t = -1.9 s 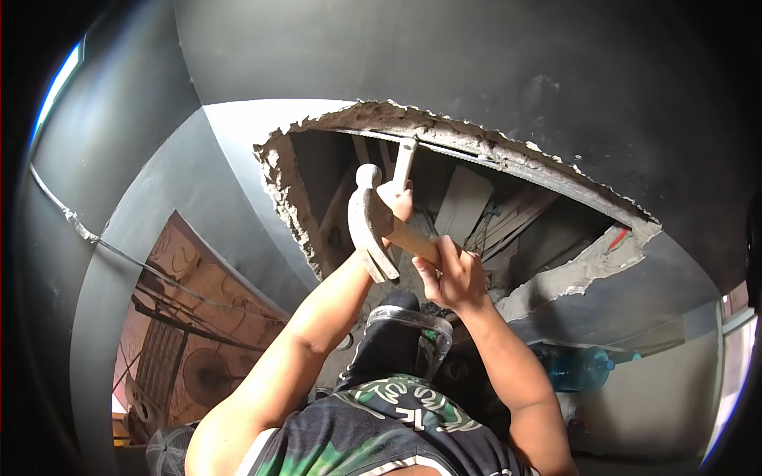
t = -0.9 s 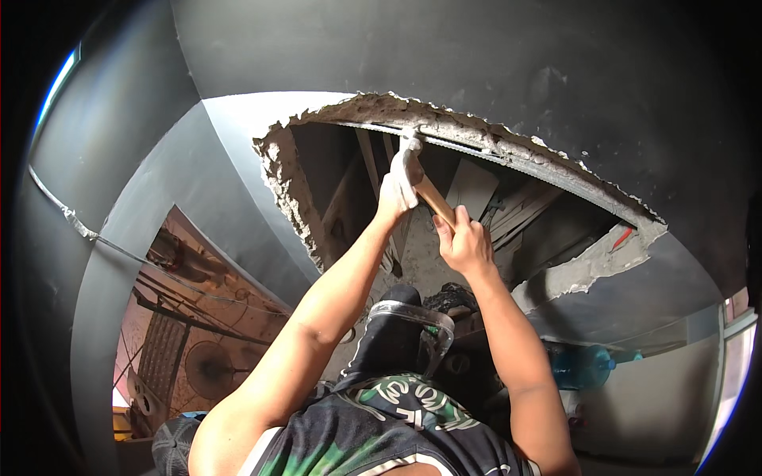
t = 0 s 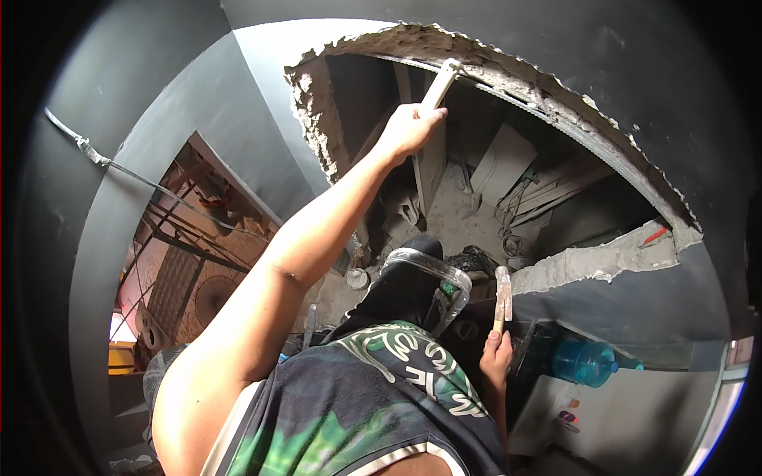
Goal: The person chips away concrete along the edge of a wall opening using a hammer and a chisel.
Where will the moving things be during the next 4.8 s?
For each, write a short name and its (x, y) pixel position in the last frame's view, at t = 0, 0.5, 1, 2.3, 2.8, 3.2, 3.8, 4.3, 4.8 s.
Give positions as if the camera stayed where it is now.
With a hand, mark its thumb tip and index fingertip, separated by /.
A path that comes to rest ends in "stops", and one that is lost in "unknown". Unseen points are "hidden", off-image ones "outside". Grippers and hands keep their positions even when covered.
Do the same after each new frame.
claw hammer with wooden handle: (500, 309) (508, 343) (471, 352) (446, 396) (434, 387) (439, 377) (446, 366) (426, 361) (449, 346)
pale stick with a nail (makeshift chisel): (437, 92) (469, 184) (422, 242) (429, 240) (419, 241) (434, 248) (434, 252) stops
left hand: (443, 110)/(432, 124) (472, 205)/(458, 212) (433, 253)/(430, 235) (435, 264)/(434, 252) (422, 263)/(424, 254) (438, 267)/(431, 259) (435, 271)/(427, 250) stops
right hand: (494, 328)/(493, 338) (499, 355)/(490, 365) (462, 361)/(460, 372) (449, 408)/(452, 411) (433, 397)/(439, 401) (443, 391)/(451, 389) (443, 378)/(449, 383) (429, 373)/(434, 372) (453, 362)/(463, 359)

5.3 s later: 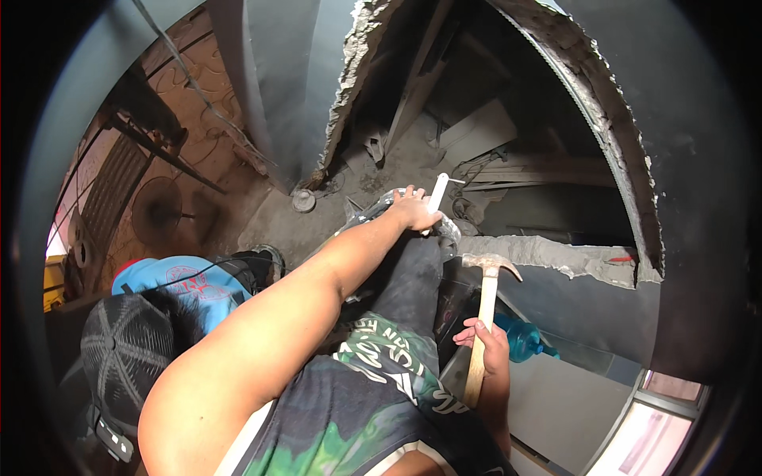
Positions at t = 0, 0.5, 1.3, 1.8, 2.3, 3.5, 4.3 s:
claw hammer with wooden handle: (486, 312) (471, 279) (440, 203) (322, 217) (291, 292) (292, 274) (291, 275)
pale stick with a nail (makeshift chisel): (436, 196) (420, 182) (416, 182) hidden hidden hidden hidden
left hand: (439, 213)/(429, 196) (425, 201)/(419, 205) (407, 145)/(429, 171) (327, 200)/(325, 201) (305, 284)/(304, 289) (302, 259)/(299, 261) (304, 262)/(302, 263)
right hand: (476, 320)/(466, 320) (461, 280)/(454, 277) (432, 200)/(423, 198) (438, 284)/(432, 287) (421, 291)/(410, 291) unknown

